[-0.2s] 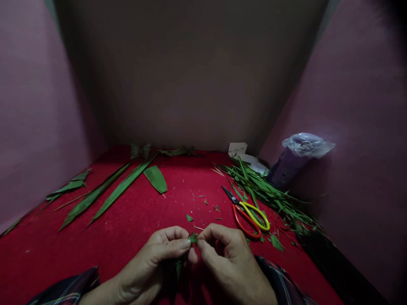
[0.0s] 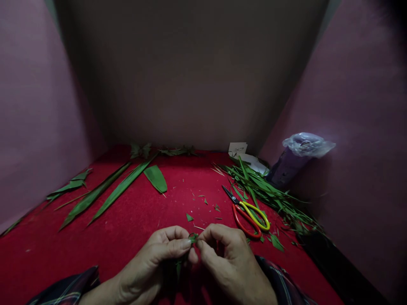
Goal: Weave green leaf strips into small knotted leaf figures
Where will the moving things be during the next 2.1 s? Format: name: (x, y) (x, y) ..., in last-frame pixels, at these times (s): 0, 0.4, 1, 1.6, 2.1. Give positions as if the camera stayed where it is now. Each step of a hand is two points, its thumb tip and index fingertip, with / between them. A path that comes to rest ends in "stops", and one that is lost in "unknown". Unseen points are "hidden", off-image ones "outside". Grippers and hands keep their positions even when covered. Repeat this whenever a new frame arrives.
left hand: (192, 254)/(192, 245) (195, 242)/(190, 249) (194, 244)/(188, 247) (195, 242)/(186, 245) (196, 246)/(185, 249)

